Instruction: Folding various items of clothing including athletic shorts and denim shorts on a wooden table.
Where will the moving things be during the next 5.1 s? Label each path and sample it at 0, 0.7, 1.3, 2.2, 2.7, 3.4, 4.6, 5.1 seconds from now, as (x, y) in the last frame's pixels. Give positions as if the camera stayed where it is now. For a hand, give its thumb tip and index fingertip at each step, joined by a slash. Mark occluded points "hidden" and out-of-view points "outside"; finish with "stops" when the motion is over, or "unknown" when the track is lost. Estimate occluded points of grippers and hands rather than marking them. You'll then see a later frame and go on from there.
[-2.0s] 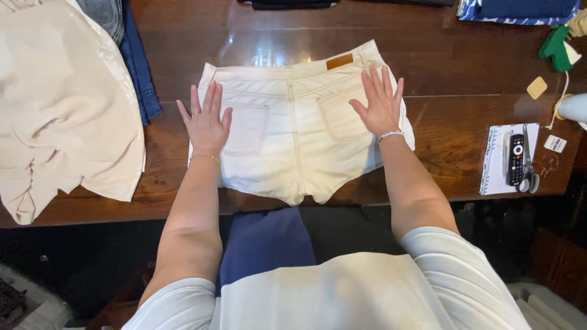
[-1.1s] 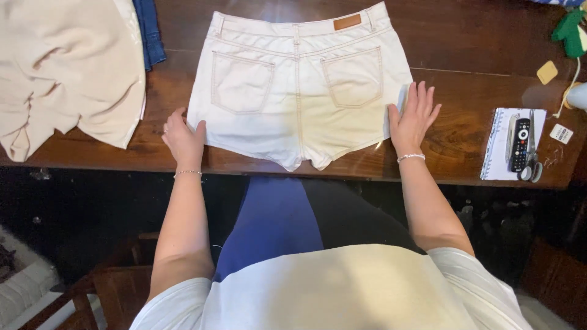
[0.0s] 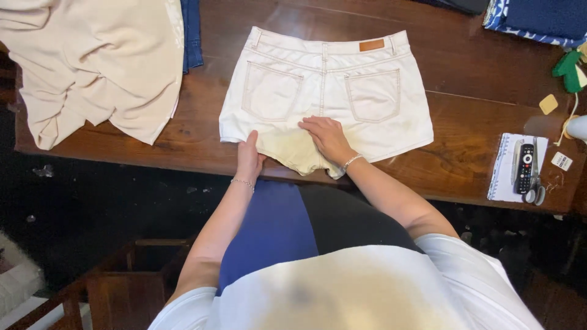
white denim shorts: (324, 99) (324, 105) (327, 104) (310, 104) (288, 100) (278, 94) (279, 104) (288, 100)
left hand: (255, 131)/(254, 133) (298, 162)/(297, 164) (320, 142)/(330, 129) (334, 95)/(335, 69) (263, 42)/(282, 49) (245, 65)/(238, 41) (232, 130)/(227, 120) (240, 126)/(235, 111)
right hand: (309, 134)/(299, 128) (303, 154)/(296, 134) (379, 138)/(383, 128) (361, 113)/(362, 85) (269, 137)/(267, 109) (244, 128)/(251, 107) (379, 90)/(329, 47) (236, 70)/(194, 69)

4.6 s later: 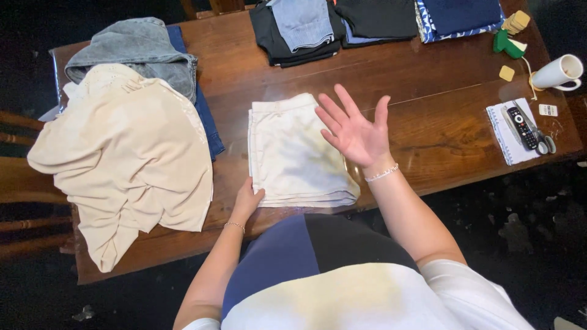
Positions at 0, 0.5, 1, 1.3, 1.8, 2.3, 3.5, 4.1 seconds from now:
left hand: (267, 190)/(259, 184) (271, 186)/(261, 176) (268, 191)/(260, 186) (266, 191)/(258, 190) (264, 188)/(255, 184) (270, 189)/(265, 192) (264, 188)/(261, 190) (274, 194)/(270, 199)
right hand: (387, 98)/(336, 87) (271, 130)/(236, 143) (494, 127)/(459, 97) (398, 152)/(395, 151) (338, 201)/(353, 170) (339, 201)/(346, 174) (333, 192)/(346, 177) (375, 171)/(375, 165)

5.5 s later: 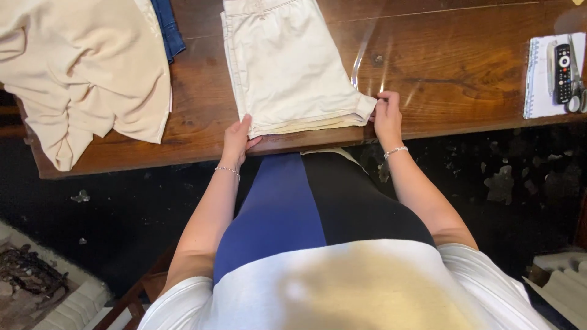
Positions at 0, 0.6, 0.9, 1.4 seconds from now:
left hand: (250, 114)/(252, 119) (258, 124)/(250, 125) (265, 143)/(262, 122) (263, 111)/(264, 117)
right hand: (381, 98)/(378, 96) (373, 102)/(380, 92) (330, 119)/(329, 105) (285, 116)/(286, 117)

